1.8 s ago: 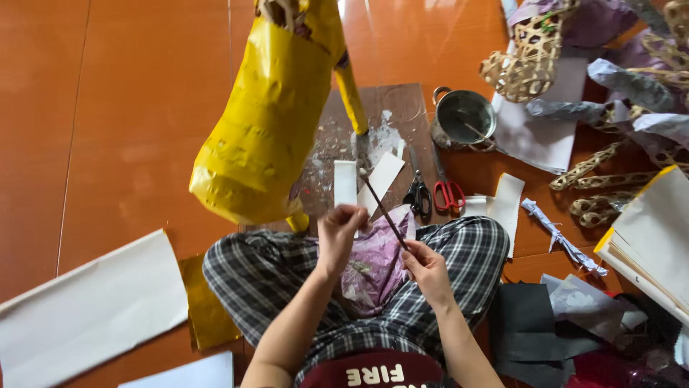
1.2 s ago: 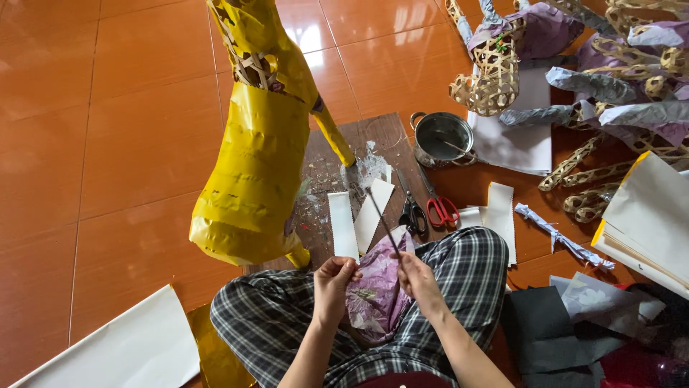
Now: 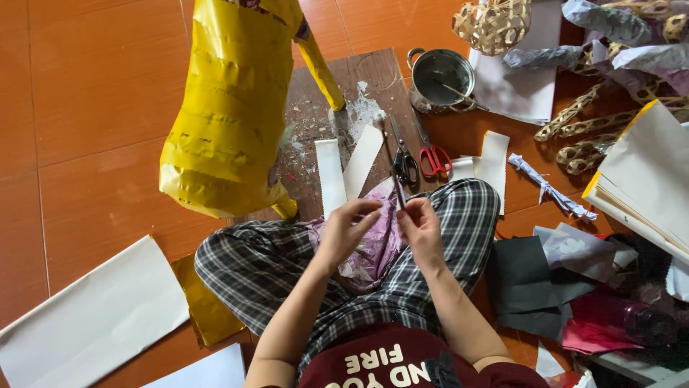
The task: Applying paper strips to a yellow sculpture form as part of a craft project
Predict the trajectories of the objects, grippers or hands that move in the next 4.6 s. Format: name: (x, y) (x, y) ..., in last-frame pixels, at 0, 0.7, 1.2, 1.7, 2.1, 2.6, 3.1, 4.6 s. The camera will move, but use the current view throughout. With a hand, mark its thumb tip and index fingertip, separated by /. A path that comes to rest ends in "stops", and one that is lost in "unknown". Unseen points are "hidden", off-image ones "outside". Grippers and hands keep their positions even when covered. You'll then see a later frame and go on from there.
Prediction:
thin glue brush: (395, 176) (372, 199) (361, 197) (425, 130) (464, 90) (433, 110) (352, 184) (386, 195)
yellow and white paper strip: (331, 177) (331, 177) (331, 177) (331, 177) (332, 163) (324, 158) (318, 161) (307, 163)
left hand: (380, 214)/(380, 204) (372, 223)/(378, 219) (365, 214)/(369, 218) (366, 197)/(360, 183) (339, 199)/(321, 192) (336, 193)/(321, 186) (327, 183)/(328, 181) (323, 187)/(327, 185)
right hand: (397, 211)/(403, 208) (359, 203)/(365, 213) (488, 188)/(492, 174) (407, 177)/(406, 158) (463, 109)/(465, 114) (440, 138)/(444, 130) (380, 210)/(366, 195) (396, 212)/(388, 201)

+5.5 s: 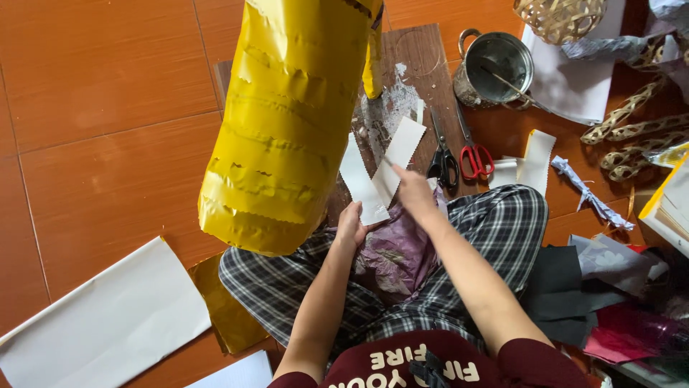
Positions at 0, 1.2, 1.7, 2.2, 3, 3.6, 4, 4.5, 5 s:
thin glue brush: (394, 171) (525, 122) stops
yellow and white paper strip: (361, 181) (365, 169) (369, 177) (404, 220) (396, 248) (302, 146) (307, 87) (323, 69) (326, 63)
left hand: (359, 202)/(362, 197) (362, 187)/(367, 180) (366, 194)/(377, 189) (373, 221)/(390, 221) (386, 279)/(385, 272) (240, 146)/(240, 135) (210, 11)/(222, 25) outside/(283, 17) (275, 0)/(281, 15)
right hand: (399, 183)/(387, 167) (441, 162)/(445, 170) (577, 245)/(603, 213) (414, 232)/(415, 235) (419, 226)/(418, 221) (403, 131)/(399, 135) (365, 63)/(369, 81) (363, 61)/(367, 78) (365, 58)/(372, 74)

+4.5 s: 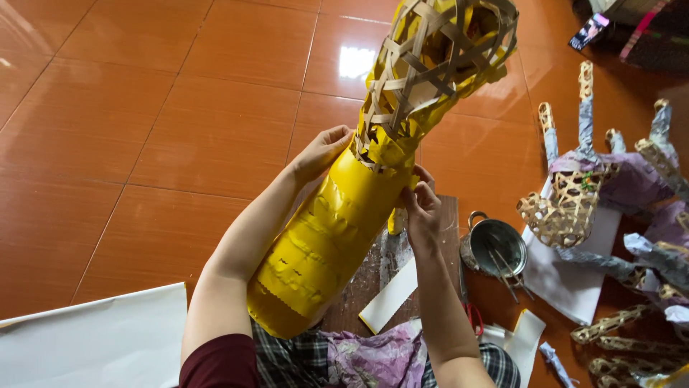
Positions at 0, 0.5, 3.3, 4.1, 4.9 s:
stack of yellow and white paper strips: (524, 344) (524, 344) (502, 305) (542, 350) (397, 305)
left hand: (355, 132)/(355, 143) (354, 133)/(354, 141) outside (395, 317)/(402, 323) (406, 318)/(395, 315)
right hand: (402, 188)/(401, 200) (404, 187)/(406, 198) (516, 293)/(516, 291) (577, 355)/(580, 355) (411, 366)/(404, 341)

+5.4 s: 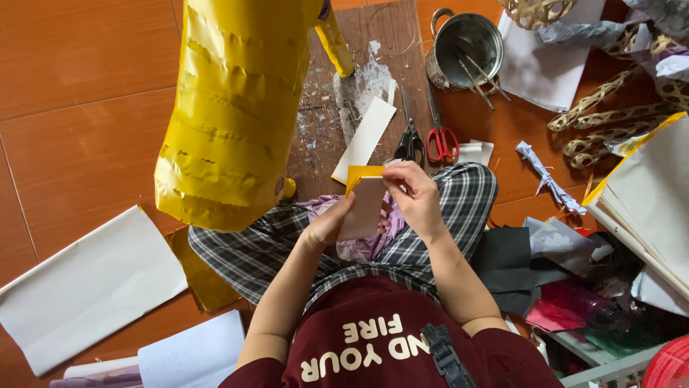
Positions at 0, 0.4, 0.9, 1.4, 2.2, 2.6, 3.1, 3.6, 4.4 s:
stack of yellow and white paper strips: (364, 202) (363, 202) (364, 203) (363, 196) (358, 190) (366, 206) (369, 216) (372, 217) (371, 222)
left hand: (353, 187)/(374, 189) (338, 172)/(382, 191) (356, 173)/(374, 192) (336, 178)/(363, 182) (354, 185)/(356, 194) (372, 202)/(369, 198) (359, 184)/(375, 182) (368, 201)/(382, 200) (382, 199)/(390, 188)
right hand: (382, 181)/(380, 175) (383, 182)/(381, 181) (384, 188)/(385, 187) (393, 178)/(391, 178) (351, 259)/(349, 245) (399, 161)/(397, 151) (395, 190)/(392, 193) (398, 178)/(394, 179) (398, 177)/(394, 179)

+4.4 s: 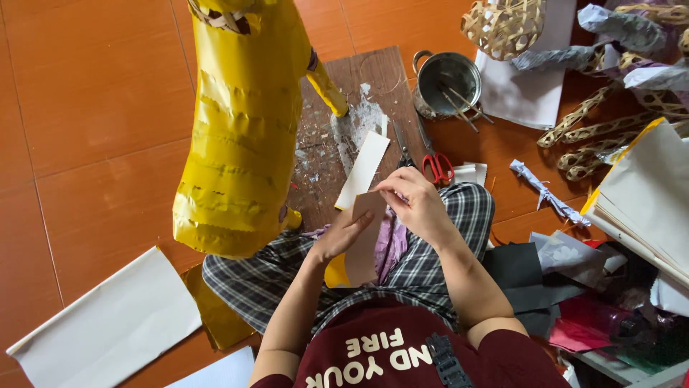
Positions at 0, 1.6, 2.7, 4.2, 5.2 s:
stack of yellow and white paper strips: (363, 236) (353, 217) (356, 216) (358, 191) (368, 211)
red-handled scissors: (435, 161) (435, 161) (435, 161) (417, 164) (416, 226)
left hand: (372, 214)/(380, 204) (330, 193)/(345, 181) (340, 187)/(349, 175) (363, 186)/(349, 173) (372, 208)/(374, 196)
right hand: (382, 191)/(379, 193) (361, 188)/(349, 185) (356, 215)/(357, 207) (405, 173)/(406, 160) (433, 221)/(400, 237)

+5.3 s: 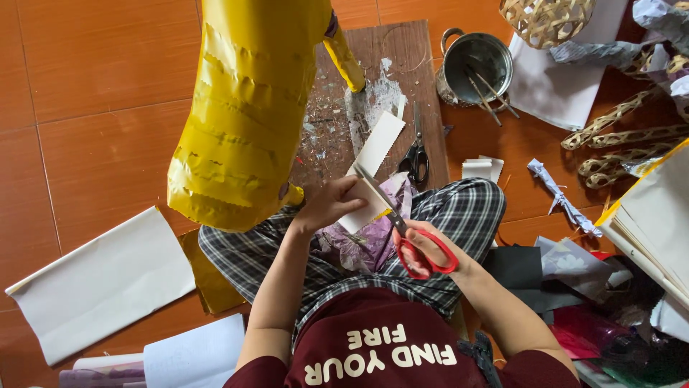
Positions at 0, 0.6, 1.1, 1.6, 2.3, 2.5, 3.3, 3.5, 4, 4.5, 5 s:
thin glue brush: (484, 101) (484, 101) (484, 101) (484, 101) (484, 101) (484, 101) (484, 101) (484, 101) (484, 101) (483, 88) (444, 131)
stack of yellow and white paper strips: (362, 207) (368, 184) (349, 198) (358, 211) (336, 209) (344, 193) (405, 171) (408, 164) (440, 135) (435, 146) (435, 146)
red-handled scissors: (409, 233) (400, 193) (407, 245) (424, 231) (443, 138) (462, 140) (462, 140) (462, 140) (462, 140) (462, 140) hidden
left hand: (365, 207)/(366, 198) (358, 188)/(351, 177) (353, 180)/(348, 171) (365, 210)/(363, 201) (343, 193)/(343, 187) (342, 178)/(340, 176) (392, 184)/(396, 173) (397, 175)/(401, 164) (423, 146)/(421, 136) (344, 164)/(345, 163) (333, 169)/(336, 171)
right hand: (410, 226)/(392, 237) (384, 196)/(388, 176) (389, 255)/(383, 237) (435, 230)/(393, 237) (436, 148)/(446, 139) (400, 161)/(399, 151) (436, 120)/(429, 111) (434, 125)/(426, 102) (450, 126)/(443, 111) (465, 97)/(468, 99) (447, 143)/(443, 129)

